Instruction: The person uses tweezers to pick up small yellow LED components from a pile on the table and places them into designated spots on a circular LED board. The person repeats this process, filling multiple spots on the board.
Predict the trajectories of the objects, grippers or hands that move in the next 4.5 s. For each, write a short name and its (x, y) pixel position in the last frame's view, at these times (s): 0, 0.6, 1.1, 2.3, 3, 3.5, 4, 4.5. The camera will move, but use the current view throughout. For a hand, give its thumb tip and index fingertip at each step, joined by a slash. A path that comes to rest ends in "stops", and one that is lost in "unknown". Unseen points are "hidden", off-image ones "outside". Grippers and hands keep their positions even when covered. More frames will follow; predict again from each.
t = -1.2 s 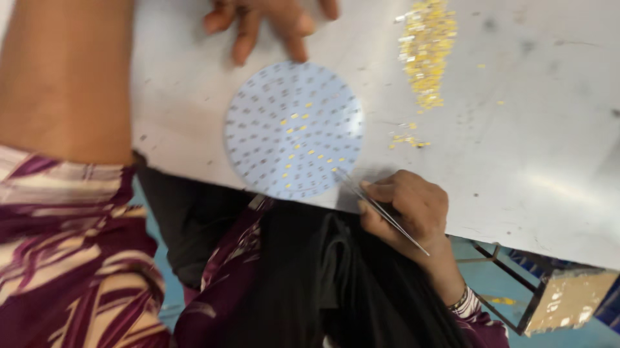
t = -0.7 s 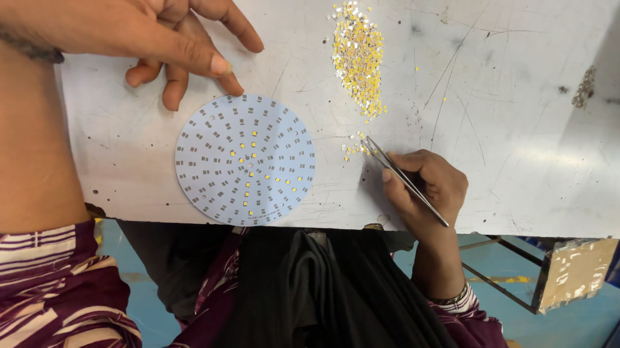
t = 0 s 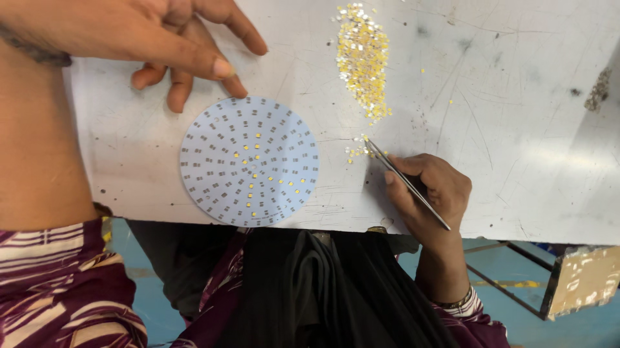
metal tweezers: (409, 185) (296, 188) (289, 187) (326, 197) (405, 176) (409, 175) (405, 174) (321, 195)
small yellow LED chip: (365, 138) (251, 142) (248, 139) stops
small yellow LED chip: hidden hidden hidden hidden hidden hidden (371, 126) (267, 150)
left hand: (228, 70)/(256, 44) (237, 89)/(257, 58) (237, 82)/(257, 51) (240, 76)/(262, 43) (244, 85)/(257, 53) (241, 78)/(268, 50) (241, 79)/(264, 50) (253, 68)/(268, 37)
right hand: (390, 170)/(401, 164) (273, 175)/(282, 168) (268, 176)/(279, 168) (305, 183)/(318, 174) (387, 158)/(397, 153) (390, 158)/(401, 153) (387, 156)/(396, 150) (299, 181)/(310, 176)

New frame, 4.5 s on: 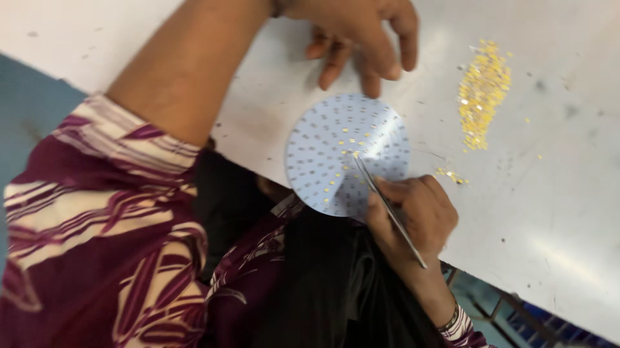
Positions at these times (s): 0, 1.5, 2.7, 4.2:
metal tweezers: (390, 211) (368, 195) (476, 220) (385, 199)
small yellow LED chip: (355, 154) (336, 143) hidden hidden
small yellow LED chip: hidden hidden (458, 167) (347, 146)
left hand: (386, 80)/(395, 58) (369, 78)/(379, 55) (375, 89)/(382, 80) (392, 77)/(402, 57)
right hand: (373, 191)/(386, 190) (347, 172)/(363, 176) (465, 199)/(474, 196) (362, 180)/(377, 180)

